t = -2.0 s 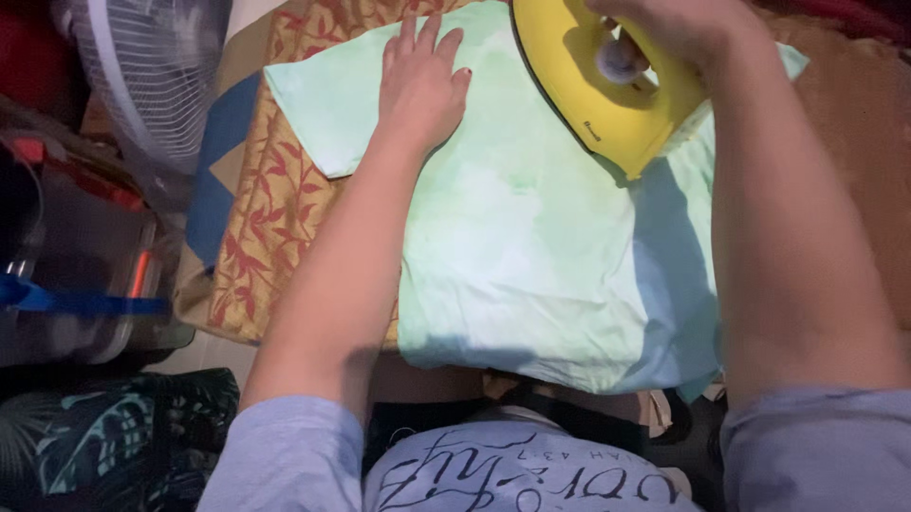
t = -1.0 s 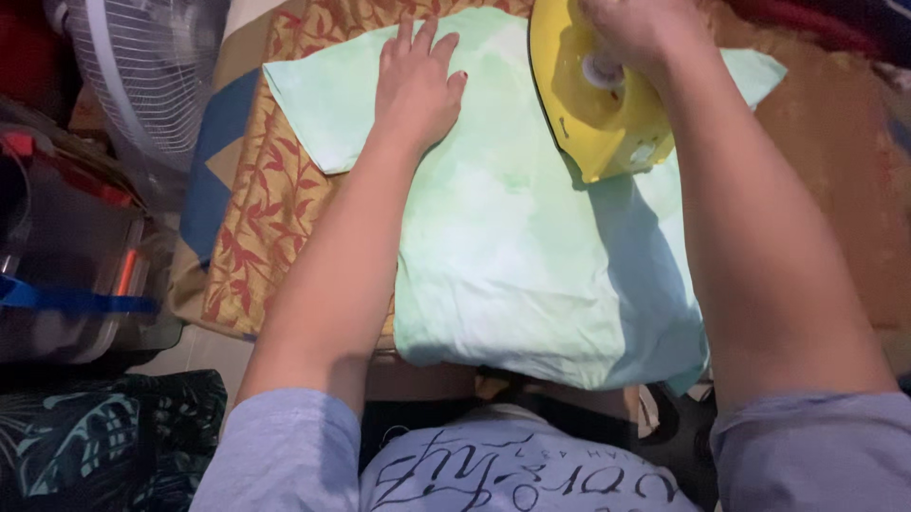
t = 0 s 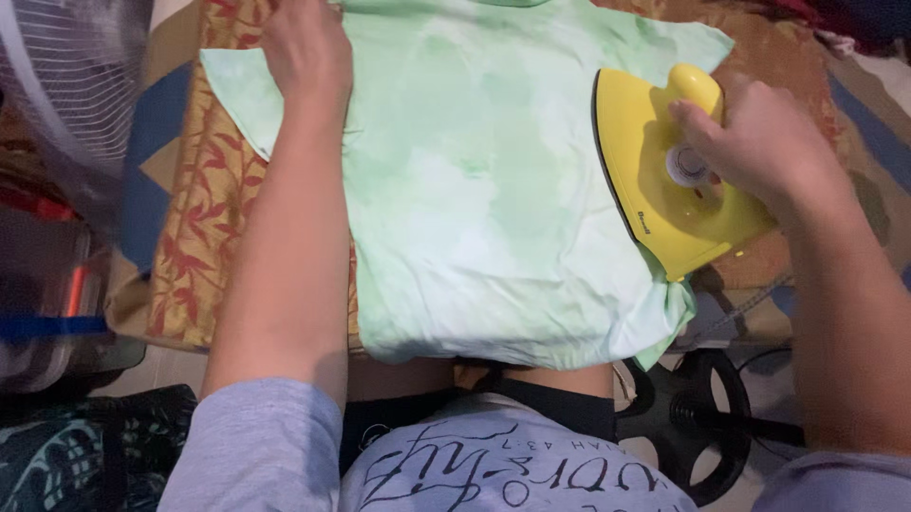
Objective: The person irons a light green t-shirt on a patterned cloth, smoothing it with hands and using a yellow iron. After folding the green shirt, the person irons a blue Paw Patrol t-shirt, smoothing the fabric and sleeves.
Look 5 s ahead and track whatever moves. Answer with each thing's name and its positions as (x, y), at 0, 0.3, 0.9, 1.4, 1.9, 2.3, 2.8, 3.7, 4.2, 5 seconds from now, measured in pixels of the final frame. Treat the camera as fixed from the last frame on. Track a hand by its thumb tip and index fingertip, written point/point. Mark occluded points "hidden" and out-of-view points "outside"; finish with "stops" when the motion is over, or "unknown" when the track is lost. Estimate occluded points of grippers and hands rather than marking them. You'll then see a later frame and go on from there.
yellow iron: (676, 171) (659, 159) (632, 130) (626, 92) (622, 105) (629, 109) (622, 76) (616, 97) (612, 111) (677, 220)
left hand: (330, 5)/(323, 12) (362, 17)/outside (424, 80)/(411, 44) (425, 79)/(413, 41) (425, 83)/(413, 46) (424, 79)/(412, 42) (422, 80)/(412, 44) (421, 82)/(411, 46) (421, 79)/(410, 45) (416, 76)/(407, 46)
right hand: (680, 113)/(717, 111) (655, 102)/(683, 91) (630, 68)/(671, 52) (629, 20)/(664, 5) (621, 44)/(652, 34) (622, 39)/(655, 24) (616, 0)/outside (610, 41)/(641, 8) (600, 65)/(615, 19) (621, 206)/(618, 167)

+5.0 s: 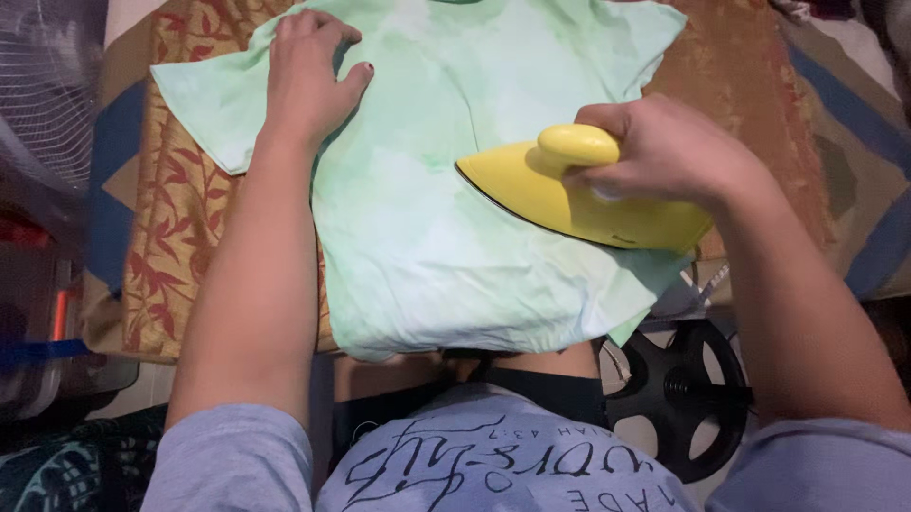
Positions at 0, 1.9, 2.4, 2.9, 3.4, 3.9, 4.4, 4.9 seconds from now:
yellow iron: (587, 192) (740, 70) stops
light green t-shirt: (467, 171) (467, 171) (468, 173) (464, 69) (441, 99) (454, 87) (469, 125) (470, 115)
left hand: (367, 69)/(354, 39) (248, 146)/(228, 160) (268, 73)/(272, 57) (322, 111)/(326, 105) (290, 217)/(287, 172) (269, 38)/(263, 38) outside outside

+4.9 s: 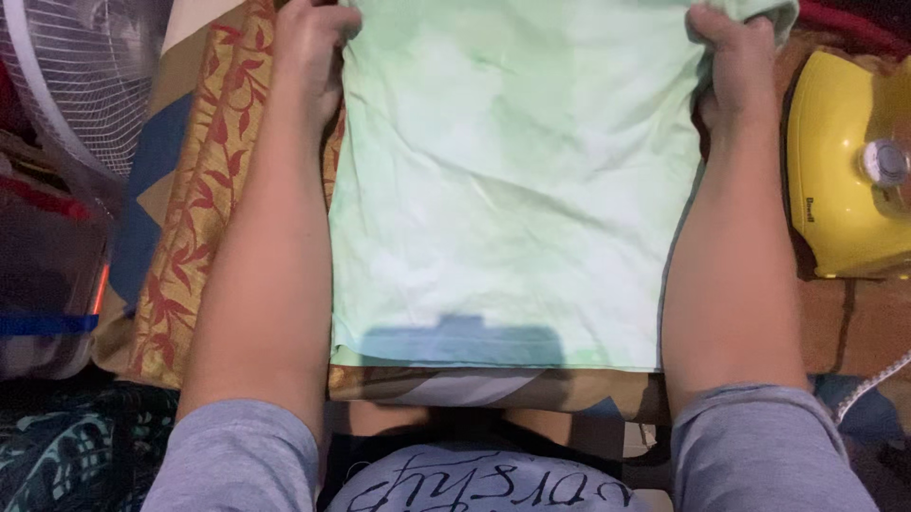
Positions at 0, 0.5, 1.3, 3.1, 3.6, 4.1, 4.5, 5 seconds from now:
yellow iron: (861, 168) (861, 168) (861, 168) (507, 162) (485, 319) (453, 146) (434, 211) (354, 264)
light green t-shirt: (515, 149) (509, 132) (500, 146) (420, 222) stops
left hand: (357, 12)/outside outside (343, 246)/(320, 182) (459, 333)/(463, 326) (459, 336)/(462, 329) (419, 211)/(413, 201) (354, 162)/(333, 172) (342, 166)/(328, 162)
right hand: (706, 13)/outside (682, 22)/outside (658, 211)/(685, 180) (536, 65)/(587, 59) (558, 232)/(597, 215) (503, 49)/(546, 35) (515, 118)/(563, 106) (483, 153)/(528, 133)

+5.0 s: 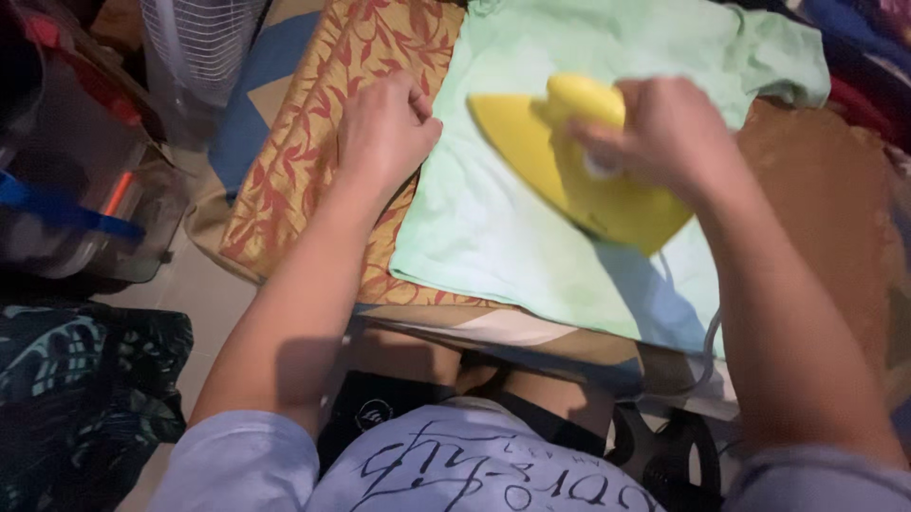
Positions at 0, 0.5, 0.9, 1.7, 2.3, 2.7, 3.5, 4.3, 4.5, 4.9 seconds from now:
yellow iron: (587, 165) (560, 85) (546, 79) (539, 118) (634, 102) (570, 134) (535, 216) (602, 144) (590, 120) (521, 250)
left hand: (430, 119)/(419, 112) (428, 119)/(420, 112) (427, 118)/(419, 111) (422, 123)/(418, 115) (423, 124)/(416, 116) (441, 152)/(419, 127) (382, 252)/(366, 238) (372, 257)/(350, 251) (372, 255)/(349, 249) (372, 252)/(355, 242)
right hand: (578, 135)/(621, 128) (546, 45)/(591, 24) (531, 43)/(570, 33) (532, 81)/(577, 67) (637, 65)/(681, 62) (560, 110)/(592, 87) (543, 197)/(557, 163) (603, 137)/(616, 100) (592, 97)/(606, 58) (546, 239)/(558, 217)

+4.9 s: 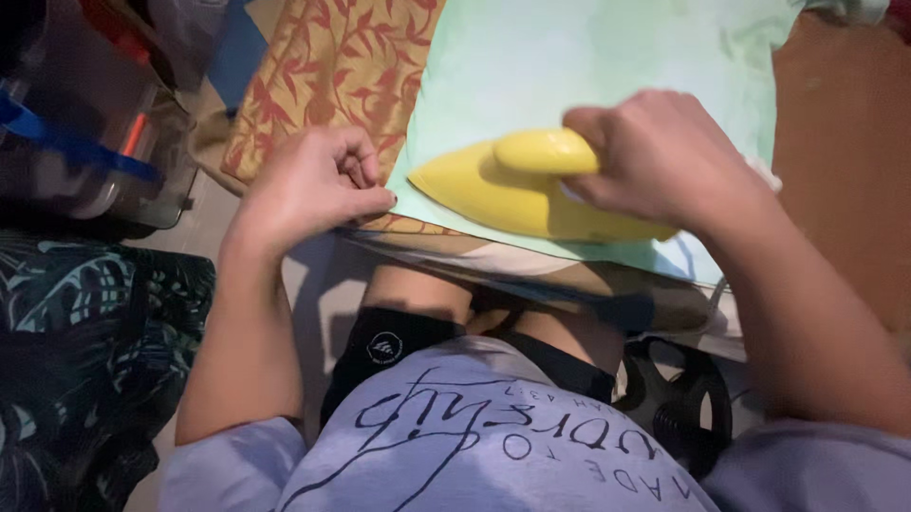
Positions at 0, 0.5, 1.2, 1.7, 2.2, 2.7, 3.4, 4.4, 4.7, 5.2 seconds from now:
yellow iron: (544, 191) (534, 220) (551, 69) (521, 179) (681, 155) (745, 251) hidden (709, 73) (721, 89) (746, 78)
left hand: (384, 198)/(366, 187) (409, 47)/(396, 44) (419, 175)/(398, 193) (397, 194)/(375, 214) (420, 179)/(395, 148) (608, 95)/(616, 24) (586, 87)/(603, 39) (578, 89)/(595, 45) stops
right hand: (571, 179)/(585, 154) (555, 203)/(575, 183) (579, 40)/outside (513, 164)/(555, 126) (669, 108)/(718, 98) (741, 218)/(796, 206) unknown

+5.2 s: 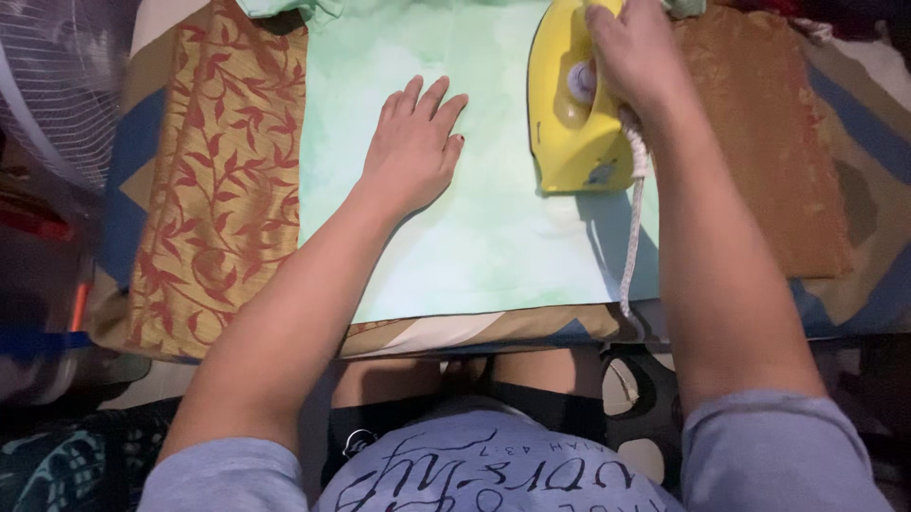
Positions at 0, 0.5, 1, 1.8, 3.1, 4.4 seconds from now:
yellow iron: (576, 105) (573, 102) (536, 94) (549, 72) (569, 72) (563, 111)
left hand: (456, 136)/(460, 94) (453, 141)/(458, 98) (454, 138)/(461, 97) (484, 14)/outside (579, 8)/outside (559, 101)/(635, 10)
right hand: outside (583, 0)/outside outside (641, 48)/(654, 53) (627, 7)/outside outside

